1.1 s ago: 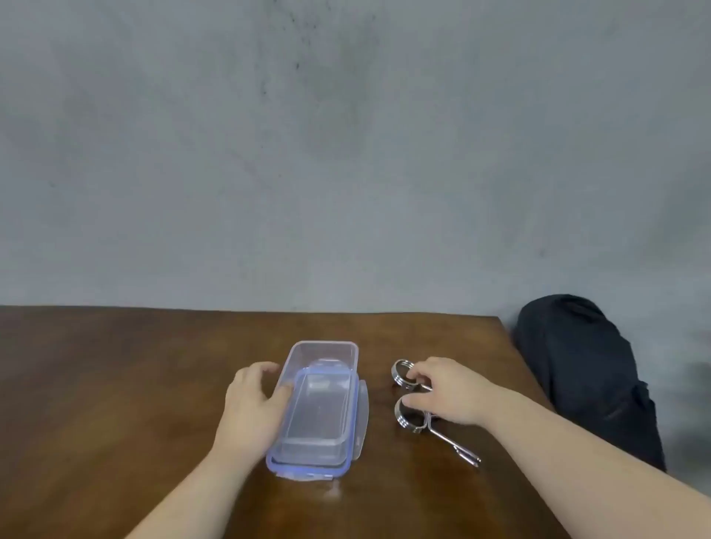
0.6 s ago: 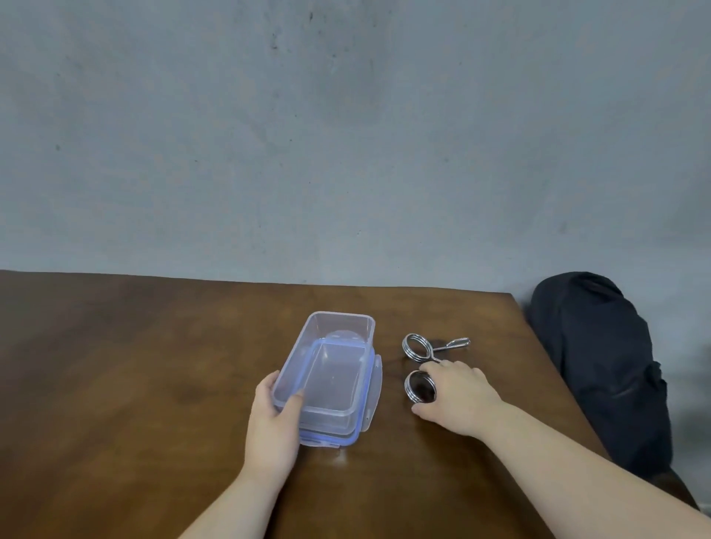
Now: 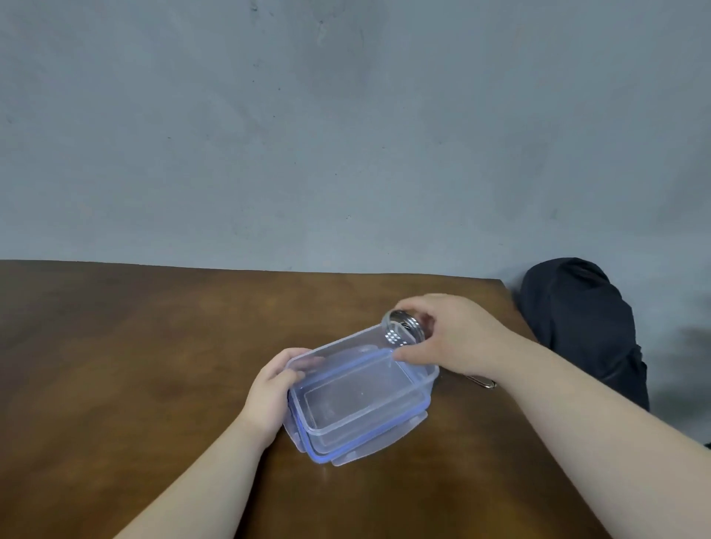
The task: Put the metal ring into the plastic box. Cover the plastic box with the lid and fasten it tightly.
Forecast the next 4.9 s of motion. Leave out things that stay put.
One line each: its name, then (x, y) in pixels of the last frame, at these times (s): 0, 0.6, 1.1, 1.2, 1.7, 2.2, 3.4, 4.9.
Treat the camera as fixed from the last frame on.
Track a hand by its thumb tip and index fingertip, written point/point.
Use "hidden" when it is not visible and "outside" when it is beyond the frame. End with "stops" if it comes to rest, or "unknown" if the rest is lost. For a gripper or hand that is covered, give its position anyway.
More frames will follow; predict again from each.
clear plastic box: (361, 389) (389, 405) (394, 398) (394, 398) (393, 398) (391, 399) (410, 353) (410, 374)
clear lid with blue rim: (361, 408) (383, 423) (387, 418) (386, 418) (386, 417) (386, 419) (388, 412) (417, 354)
metal spring ring with handles: (413, 331) (352, 404) (379, 371) stops
metal spring ring with handles: (478, 379) (478, 379) (478, 379) (415, 333) (420, 316) (379, 374) (408, 361) (408, 361)
left hand: (300, 376)/(317, 361) (318, 353)/(335, 357) (322, 343)/(347, 353) (323, 339)/(346, 355) (328, 344)/(348, 352) (329, 346)/(345, 357) (319, 416)/(343, 377) (352, 328)/(353, 326)
right hand: (393, 354)/(392, 327) (342, 415)/(348, 390) (406, 319)/(407, 309) (413, 334)/(414, 311) (408, 329)/(410, 322) (367, 391)/(382, 376) (396, 387)/(413, 394) (466, 315)/(475, 338)

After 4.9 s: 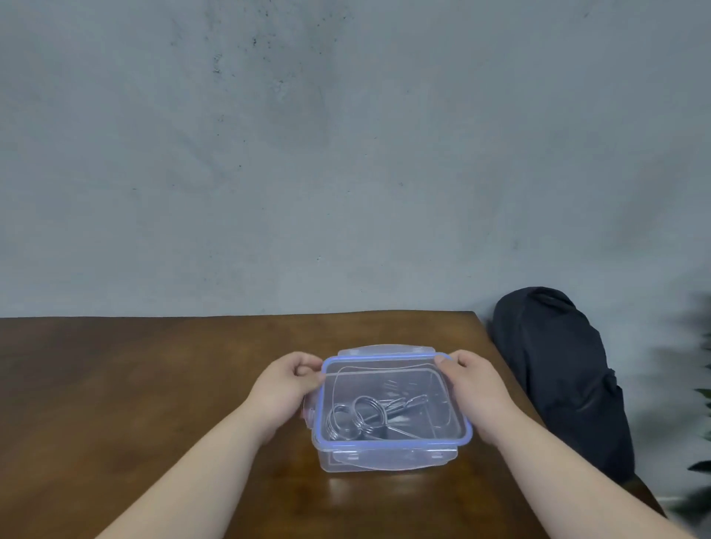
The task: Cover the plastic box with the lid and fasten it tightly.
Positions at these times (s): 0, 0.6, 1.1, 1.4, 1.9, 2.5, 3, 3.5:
left hand: (321, 376)/(323, 374) (315, 385)/(325, 384) (317, 381)/(328, 383) (318, 380)/(328, 381) (324, 391)/(328, 361) (372, 438)/(357, 359) (355, 453)/(373, 367) (361, 448)/(362, 362)
right hand: (436, 355)/(447, 379) (432, 364)/(426, 373) (433, 360)/(425, 368) (431, 362)/(426, 372) (427, 374)/(409, 355) (411, 367)/(399, 356) (404, 447)/(376, 363) (406, 446)/(387, 364)

